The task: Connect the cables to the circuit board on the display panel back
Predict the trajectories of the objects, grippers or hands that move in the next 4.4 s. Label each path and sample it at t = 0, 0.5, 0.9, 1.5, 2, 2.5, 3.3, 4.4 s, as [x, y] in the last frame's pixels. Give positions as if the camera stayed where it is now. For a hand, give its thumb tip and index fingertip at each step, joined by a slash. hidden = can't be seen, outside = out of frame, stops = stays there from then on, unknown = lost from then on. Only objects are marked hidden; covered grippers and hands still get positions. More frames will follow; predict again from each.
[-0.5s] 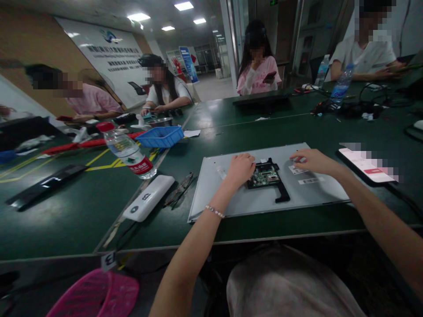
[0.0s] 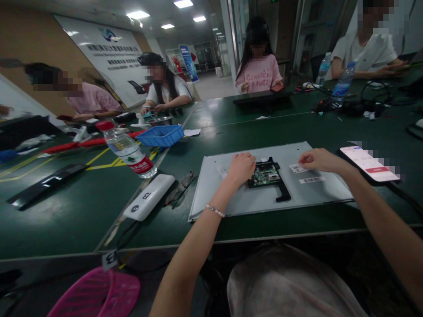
left hand: [255, 162]/[255, 164] [259, 164]/[260, 164] [258, 164]/[258, 164] [255, 161]/[256, 163] [254, 161]/[259, 160] [270, 170]/[280, 164] [277, 181]/[281, 178] [250, 168]/[250, 161]
right hand: [303, 166]/[300, 166] [285, 175]/[280, 175] [281, 174]/[280, 172] [281, 168]/[279, 169] [280, 172]/[279, 172] [281, 170]/[280, 172] [283, 176]/[280, 174] [287, 168]/[285, 170]

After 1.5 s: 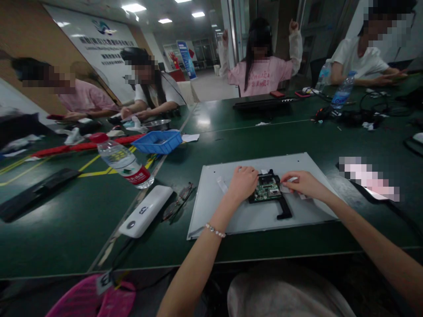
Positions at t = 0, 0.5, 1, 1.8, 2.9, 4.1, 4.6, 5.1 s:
long white tape strip: [222, 185] [222, 185] [222, 185] [222, 185] hidden [239, 207] stops
left hand: [258, 176]/[259, 178] [257, 176]/[262, 175] [275, 188]/[284, 182] [281, 199]/[284, 195] [254, 186]/[254, 177] [230, 195]/[231, 186] [242, 209]/[240, 201] [242, 210]/[234, 198]
right hand: [284, 184]/[282, 183] [284, 188]/[282, 188] [285, 186]/[283, 188] [287, 193]/[283, 190] [291, 184]/[289, 185] [292, 186]/[290, 188] [292, 188]/[289, 188] [298, 189]/[291, 185]

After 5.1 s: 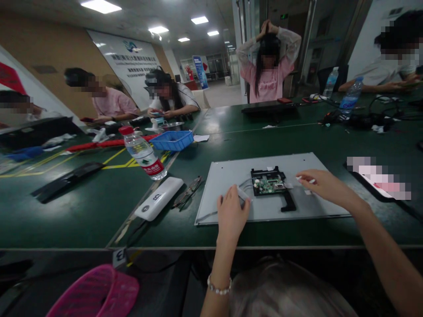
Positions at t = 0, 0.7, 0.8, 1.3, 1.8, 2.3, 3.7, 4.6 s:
long white tape strip: [242, 195] [244, 196] [243, 195] [244, 198] [244, 196] [246, 196] [238, 189] [230, 165]
left hand: [246, 199]/[238, 188] [242, 199]/[239, 187] [241, 200]/[239, 188] [242, 201]/[240, 190] [243, 201]/[243, 190] [247, 200]/[251, 192] [250, 205]/[254, 190] [232, 176]/[238, 172]
right hand: [300, 181]/[295, 179] [306, 201]/[300, 189] [306, 201]/[299, 189] [307, 202]/[299, 190] [307, 202]/[299, 190] [307, 196]/[299, 188] [282, 170]/[278, 166] [283, 163]/[280, 164]

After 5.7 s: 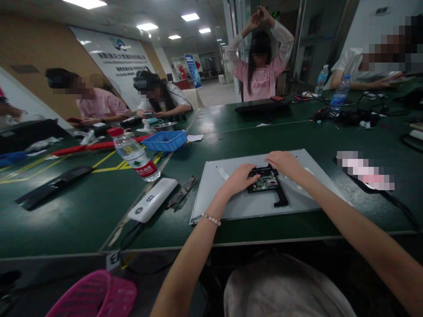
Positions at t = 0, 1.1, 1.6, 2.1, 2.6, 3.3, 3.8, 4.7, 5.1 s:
long white tape strip: [223, 173] [223, 173] [223, 173] [223, 173] [223, 173] [223, 173] [225, 175] [228, 178] [232, 191]
left hand: [259, 176]/[259, 168] [266, 181]/[268, 170] [265, 182]/[269, 173] [264, 181]/[268, 174] [267, 182]/[273, 173] [276, 190]/[281, 185] [257, 171]/[260, 161] [220, 168]/[224, 168] [224, 182]/[228, 178]
right hand: [268, 161]/[267, 162] [292, 178]/[289, 175] [288, 175]/[286, 173] [287, 175]/[286, 174] [284, 177]/[282, 176] [284, 183]/[282, 181] [282, 169]/[281, 172] [282, 170]/[276, 172] [282, 171]/[276, 173]

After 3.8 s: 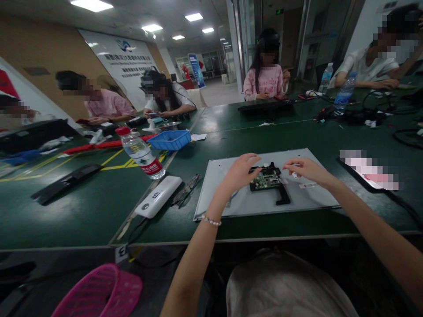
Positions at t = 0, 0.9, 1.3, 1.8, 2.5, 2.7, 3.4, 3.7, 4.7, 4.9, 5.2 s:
long white tape strip: [229, 174] [231, 176] [235, 188] [235, 189] [236, 190] [237, 193] [234, 195] [233, 195] [228, 186] [229, 180] [227, 179]
short white ribbon cable: [284, 180] [284, 180] [284, 180] [284, 180] [284, 180] [285, 182] [285, 182] [284, 182] [282, 182] [285, 181] [293, 174]
left hand: [260, 169]/[262, 159] [224, 166]/[227, 166] [227, 179]/[231, 176] [238, 190]/[236, 189] [236, 192]/[233, 192] [234, 192]/[234, 191] [230, 195]/[232, 189] [230, 195]/[233, 189] [240, 197]/[241, 192] [233, 191]/[236, 193] [226, 190]/[231, 192]
right hand: [285, 167]/[283, 170] [284, 168]/[279, 170] [284, 169]/[279, 171] [284, 169]/[279, 170] [284, 171]/[279, 172] [285, 172]/[280, 172] [285, 174]/[280, 174] [286, 173]/[281, 173] [286, 186]/[281, 181] [286, 185]/[285, 184] [294, 172]/[294, 171]

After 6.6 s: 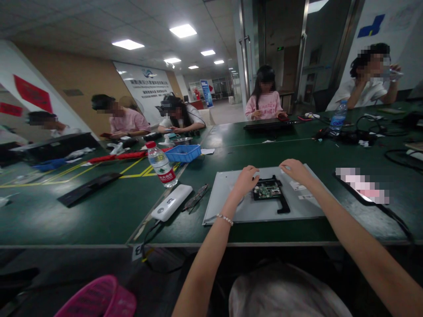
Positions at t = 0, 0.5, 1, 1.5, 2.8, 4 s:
short white ribbon cable: hidden hidden hidden hidden [295, 184] [286, 188]
left hand: [258, 176]/[261, 172] [267, 187]/[264, 179] [270, 196]/[265, 179] [270, 198]/[265, 179] [271, 199]/[267, 178] [279, 199]/[281, 184]
right hand: [282, 168]/[280, 168] [284, 174]/[282, 174] [283, 175]/[282, 172] [285, 171]/[283, 172] [294, 179]/[288, 176] [286, 186]/[288, 185]

